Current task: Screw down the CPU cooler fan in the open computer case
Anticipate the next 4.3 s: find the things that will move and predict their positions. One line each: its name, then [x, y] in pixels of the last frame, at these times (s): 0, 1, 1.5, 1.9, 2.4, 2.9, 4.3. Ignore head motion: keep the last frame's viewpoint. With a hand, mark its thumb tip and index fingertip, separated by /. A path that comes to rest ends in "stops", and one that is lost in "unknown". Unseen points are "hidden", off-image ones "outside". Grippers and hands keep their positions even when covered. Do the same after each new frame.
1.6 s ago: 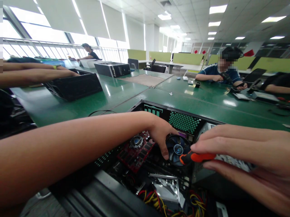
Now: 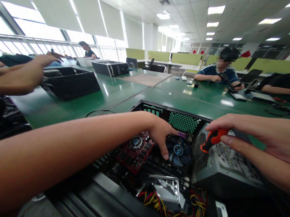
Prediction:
orange and black screwdriver: [211, 140] [214, 148] [216, 153] [193, 161] [192, 160] [197, 165] [197, 156]

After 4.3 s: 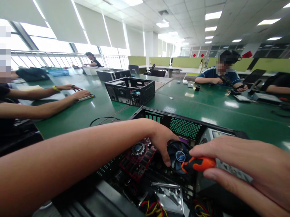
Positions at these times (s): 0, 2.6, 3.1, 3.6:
orange and black screwdriver: [194, 165] [224, 145] [220, 144] [223, 147]
right hand: [217, 181]/[203, 167] [226, 143]/[228, 151] [221, 142]/[224, 151] [223, 142]/[226, 154]

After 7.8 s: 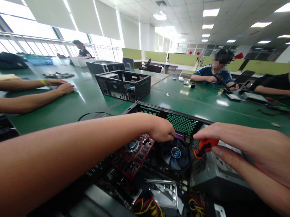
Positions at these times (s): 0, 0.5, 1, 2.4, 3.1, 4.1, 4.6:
orange and black screwdriver: hidden hidden [215, 152] hidden [196, 173] [218, 146] [206, 146]
left hand: [173, 140]/[173, 143] [172, 140]/[173, 144] [172, 141]/[169, 146] stops

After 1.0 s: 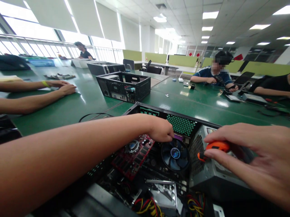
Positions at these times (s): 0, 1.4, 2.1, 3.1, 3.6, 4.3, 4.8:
orange and black screwdriver: [209, 151] hidden [191, 170] [213, 145] [201, 145] [205, 148] [208, 152]

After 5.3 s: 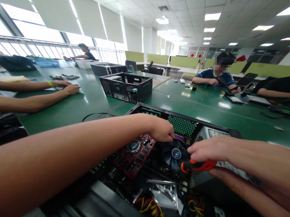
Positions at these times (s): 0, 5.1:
orange and black screwdriver: [193, 166] [249, 134]
left hand: [171, 141]/[170, 147] [214, 154]/[224, 191]

